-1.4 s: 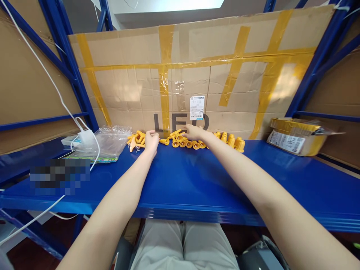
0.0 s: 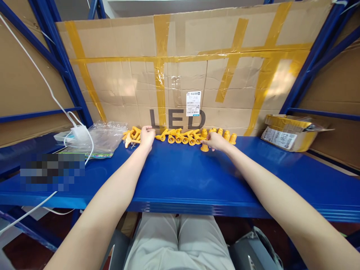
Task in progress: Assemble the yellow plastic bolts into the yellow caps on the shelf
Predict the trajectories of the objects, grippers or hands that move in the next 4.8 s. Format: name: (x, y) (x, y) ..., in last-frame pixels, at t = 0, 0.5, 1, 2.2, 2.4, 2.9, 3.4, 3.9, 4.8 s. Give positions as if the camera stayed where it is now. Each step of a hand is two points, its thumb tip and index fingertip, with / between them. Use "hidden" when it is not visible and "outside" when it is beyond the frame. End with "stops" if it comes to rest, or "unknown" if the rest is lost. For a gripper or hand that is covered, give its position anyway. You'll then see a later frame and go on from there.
yellow plastic cap: (205, 146) (200, 146) (199, 146) (199, 143) (199, 143) (198, 144) (194, 145) (193, 145) (190, 144)
yellow T-handled corkscrew bolt: hidden hidden (134, 135) (147, 124) (150, 122) (164, 143) (168, 146) (171, 146) (173, 145)
left hand: (153, 131)/(151, 127) (139, 130)/(140, 126) (138, 137)/(135, 137) unknown
right hand: (201, 142)/(205, 143) (197, 143)/(201, 141) (196, 143)/(200, 140) (195, 149)/(199, 146) (196, 148)/(200, 146) (199, 148)/(197, 144) (194, 148)/(191, 143) (194, 149)/(190, 143) (188, 147)/(189, 141)

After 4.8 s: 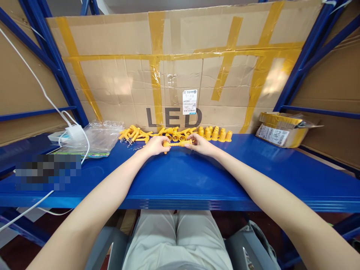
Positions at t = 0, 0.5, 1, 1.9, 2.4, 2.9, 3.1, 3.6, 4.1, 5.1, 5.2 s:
yellow plastic cap: (186, 143) (187, 143) (187, 143) (184, 143) (184, 142) (184, 142) (183, 141) (191, 129) (190, 125) (188, 131) (188, 131)
yellow T-handled corkscrew bolt: (170, 144) (171, 144) (171, 143) (170, 143) (170, 143) (170, 142) (170, 142) (175, 130) (183, 120) (182, 130) (182, 130)
yellow T-handled corkscrew bolt: (146, 146) (146, 146) (146, 146) (146, 146) (146, 146) (146, 146) (146, 146) (150, 144) (153, 143) stops
left hand: (169, 148)/(169, 145) (170, 147)/(170, 144) (170, 147)/(171, 143) (172, 146)/(169, 141) (173, 146)/(169, 141) (173, 146)/(170, 141) (173, 146)/(170, 141) (173, 140)/(170, 125) (152, 135)/(152, 130) (155, 137)/(156, 134) (155, 137)/(156, 135)
right hand: (185, 146)/(186, 140) (188, 134)/(191, 148) (188, 135)/(192, 150) (187, 140)/(187, 145) (186, 144)/(185, 141) (186, 142)/(186, 143) (187, 142)/(187, 142) (194, 128)/(198, 127) (188, 129)/(184, 123) (209, 133)/(205, 124) (210, 135)/(204, 130)

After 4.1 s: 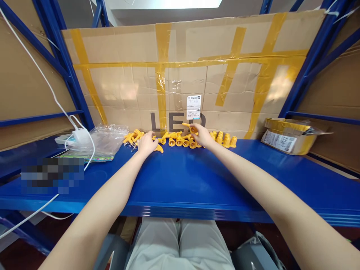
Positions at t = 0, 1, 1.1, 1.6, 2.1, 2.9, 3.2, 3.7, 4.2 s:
yellow T-handled corkscrew bolt: (187, 125) (186, 135) (186, 135) hidden hidden hidden hidden hidden hidden
yellow plastic cap: hidden hidden hidden (217, 148) (203, 150) (195, 149) (195, 146) (190, 148) (190, 148)
yellow T-handled corkscrew bolt: (158, 148) (160, 148) (160, 149) (159, 148) (159, 143) (154, 136) (156, 137) (160, 142) (162, 142)
left hand: (156, 139)/(156, 135) (159, 141)/(160, 139) (159, 141)/(160, 139) (156, 150)/(158, 147) (157, 146)/(159, 140) (159, 134)/(155, 131) (158, 137)/(158, 133) (161, 139)/(163, 136) (163, 141)/(165, 135)
right hand: (192, 134)/(188, 127) (213, 138)/(208, 129) (214, 140)/(208, 135) (214, 144)/(217, 144) (199, 142)/(203, 147) (191, 147)/(198, 149) (192, 147)/(196, 147) (189, 153)/(187, 148) (188, 152)/(187, 149)

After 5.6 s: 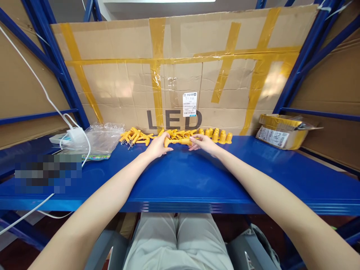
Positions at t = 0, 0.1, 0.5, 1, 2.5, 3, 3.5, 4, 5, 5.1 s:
right hand: (188, 138)/(189, 140) (189, 136)/(189, 140) (187, 139)/(190, 146) (188, 146)/(188, 141) (188, 144)/(187, 144) (187, 145)/(187, 146) (188, 146)/(187, 142) (187, 143)/(188, 147) (185, 138)/(190, 150) (186, 137)/(189, 149)

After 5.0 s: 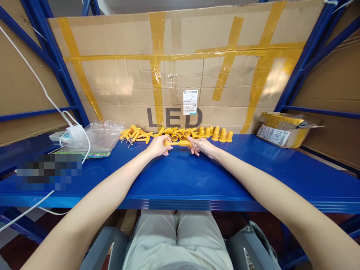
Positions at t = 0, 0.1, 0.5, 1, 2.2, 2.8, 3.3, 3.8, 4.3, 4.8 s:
yellow plastic cap: (184, 143) (184, 143) (186, 142) (190, 120) hidden hidden hidden hidden hidden hidden
yellow T-handled corkscrew bolt: (170, 143) (170, 143) (171, 142) (179, 116) hidden hidden hidden hidden hidden hidden
yellow plastic cap: hidden hidden hidden hidden (215, 136) (209, 145) (192, 147) stops
yellow T-handled corkscrew bolt: hidden hidden hidden hidden hidden hidden hidden hidden (139, 126) (163, 143)
left hand: (173, 148)/(171, 143) (173, 148)/(172, 143) (174, 148)/(173, 142) (165, 138)/(166, 124) (164, 142)/(167, 140) (143, 137)/(144, 132) (146, 143)/(145, 137) unknown
right hand: (185, 136)/(190, 148) (186, 135)/(189, 147) (188, 135)/(189, 144) (191, 117)/(193, 119) (218, 136)/(215, 135) (204, 142)/(210, 143) (188, 151)/(194, 148) stops

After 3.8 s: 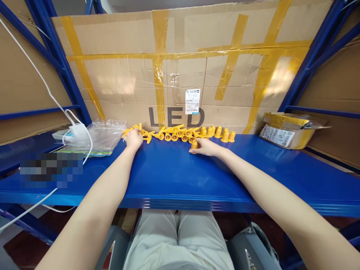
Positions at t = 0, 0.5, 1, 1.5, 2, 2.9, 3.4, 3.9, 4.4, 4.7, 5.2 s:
yellow plastic cap: (194, 146) (194, 147) (194, 146) (196, 143) (193, 147) (188, 144) (187, 145) (186, 146) (187, 144) stops
yellow T-handled corkscrew bolt: hidden (141, 125) (164, 142) (162, 149) (167, 148) (170, 145) (171, 146) (171, 146) (171, 144) stops
right hand: (189, 151)/(196, 148) (190, 151)/(196, 149) (189, 151)/(195, 149) (195, 149)/(196, 146) (195, 151)/(192, 144) (188, 148)/(188, 142) (187, 148)/(190, 143) (188, 149)/(189, 146) (187, 141)/(191, 148) (188, 137)/(192, 148) (188, 144)/(190, 143)

